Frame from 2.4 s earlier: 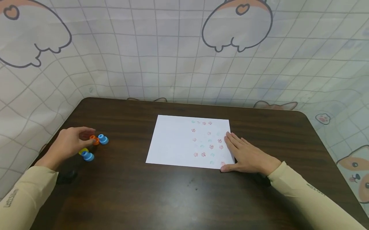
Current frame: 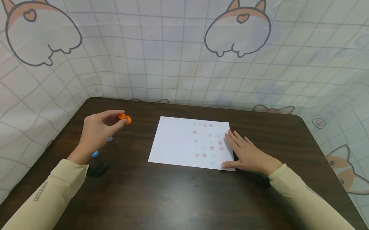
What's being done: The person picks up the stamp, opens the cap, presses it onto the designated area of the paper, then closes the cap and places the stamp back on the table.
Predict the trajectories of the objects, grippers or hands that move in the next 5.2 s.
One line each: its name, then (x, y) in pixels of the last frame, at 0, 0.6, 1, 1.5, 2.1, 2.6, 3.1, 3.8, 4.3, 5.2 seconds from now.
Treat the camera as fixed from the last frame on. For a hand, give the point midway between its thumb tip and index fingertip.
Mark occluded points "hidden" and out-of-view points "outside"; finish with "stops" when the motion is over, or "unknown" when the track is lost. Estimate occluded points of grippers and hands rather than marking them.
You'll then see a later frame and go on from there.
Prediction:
orange stamp: (125, 118) (151, 120) (165, 126) (179, 139) (187, 151) (189, 155) (189, 156) (190, 156) (189, 156) (190, 153)
orange stamp cap: (129, 121) (156, 122) (170, 127) (184, 141) (192, 153) (195, 156) (196, 158) (196, 158) (197, 157) (205, 148)
left hand: (128, 117) (151, 118) (165, 124) (179, 137) (186, 150) (189, 154) (190, 155) (190, 155) (189, 155) (190, 151)
right hand: (222, 148) (221, 132) (219, 132) (213, 137) (201, 150) (196, 155) (195, 156) (195, 156) (196, 156) (204, 148)

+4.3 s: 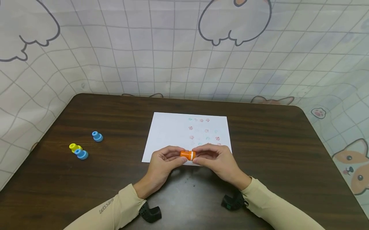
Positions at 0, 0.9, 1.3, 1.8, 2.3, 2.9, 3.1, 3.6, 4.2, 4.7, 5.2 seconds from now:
orange stamp: (186, 155) (186, 152) (189, 149) (196, 149) (199, 151) (201, 154) (201, 155) (202, 156) stops
orange stamp cap: (194, 156) (202, 146) (210, 138) (216, 133) (218, 131) stops
left hand: (186, 153) (186, 150) (189, 147) (196, 148) (199, 150) (201, 153) (201, 154) (202, 155) stops
right hand: (192, 155) (201, 146) (208, 138) (214, 134) (217, 132) stops

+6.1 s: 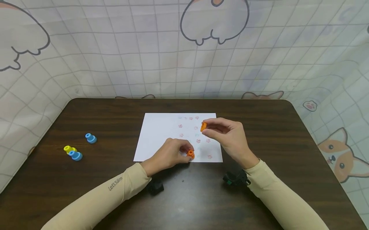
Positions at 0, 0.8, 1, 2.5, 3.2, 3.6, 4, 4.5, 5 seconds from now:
orange stamp: (191, 154) (189, 148) (187, 147) (177, 145) (175, 144) (176, 145) (177, 147) stops
orange stamp cap: (204, 127) (203, 127) (203, 127) (193, 138) (188, 144) (187, 146) (186, 148) stops
left hand: (191, 153) (189, 149) (188, 147) (177, 144) (176, 144) (177, 144) (177, 146) stops
right hand: (202, 128) (202, 128) (201, 128) (193, 138) (188, 144) (186, 146) (185, 148) stops

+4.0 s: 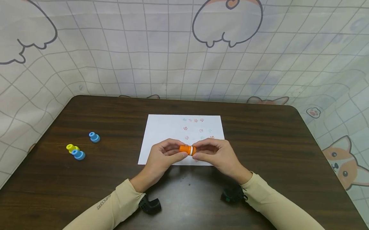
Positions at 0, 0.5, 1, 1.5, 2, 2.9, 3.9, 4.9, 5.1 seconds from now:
orange stamp: (185, 149) (186, 150) (186, 151) (186, 151) (185, 149) (156, 145) (109, 158) (97, 160) (96, 160)
orange stamp cap: (194, 151) (194, 152) (193, 152) (193, 152) (191, 150) (163, 146) (115, 160) (101, 162) (100, 162)
left hand: (185, 149) (186, 150) (186, 150) (187, 151) (185, 148) (157, 145) (113, 156) (102, 158) (100, 158)
right hand: (193, 151) (193, 152) (192, 152) (192, 152) (194, 149) (208, 137) (215, 144) (216, 145) unknown

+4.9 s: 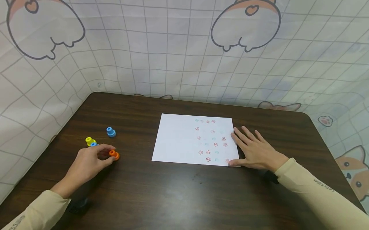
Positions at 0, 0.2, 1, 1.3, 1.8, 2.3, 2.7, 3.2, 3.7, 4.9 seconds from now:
orange stamp: (114, 154) (112, 154) (107, 151) stops
orange stamp cap: (117, 157) (115, 156) (110, 154) stops
left hand: (118, 152) (116, 153) (111, 150) (110, 149) (109, 149) (106, 139) (108, 130) (112, 127) (114, 130) (114, 130)

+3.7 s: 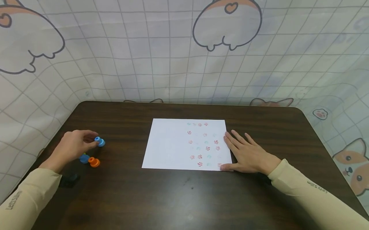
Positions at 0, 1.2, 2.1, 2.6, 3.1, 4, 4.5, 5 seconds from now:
light blue stamp: (100, 141) (98, 140) (104, 132) (114, 130) (130, 129) (162, 136) (175, 146) (178, 150)
left hand: (102, 139) (102, 138) (107, 130) (117, 129) (130, 127) (160, 134) (172, 143) (175, 148)

